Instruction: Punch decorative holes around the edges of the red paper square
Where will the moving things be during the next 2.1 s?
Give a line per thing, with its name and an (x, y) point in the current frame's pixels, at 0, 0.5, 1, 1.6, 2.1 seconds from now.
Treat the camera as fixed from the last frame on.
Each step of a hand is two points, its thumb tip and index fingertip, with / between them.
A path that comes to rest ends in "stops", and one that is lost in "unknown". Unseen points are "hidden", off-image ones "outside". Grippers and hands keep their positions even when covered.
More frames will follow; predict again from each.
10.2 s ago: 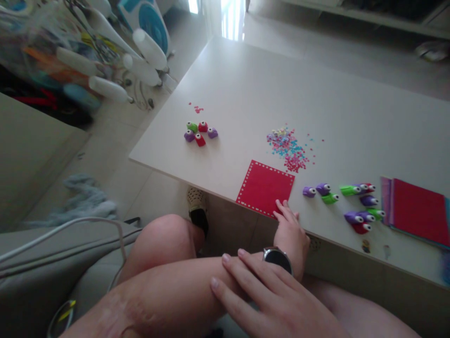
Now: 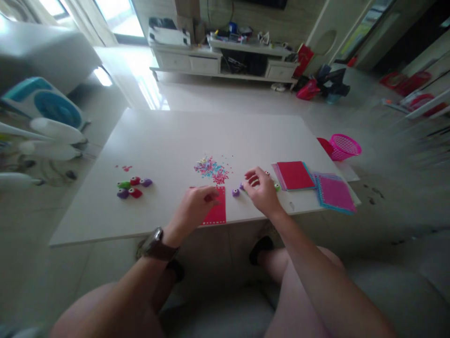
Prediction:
left hand: (220, 201)/(219, 200) (232, 212)/(233, 203) (248, 236)/(259, 204) (245, 245)/(262, 206) (251, 240)/(268, 215)
right hand: (244, 181)/(244, 178) (242, 187)/(241, 187) (223, 216)/(215, 213) (207, 208)/(209, 193) (240, 241)/(233, 216)

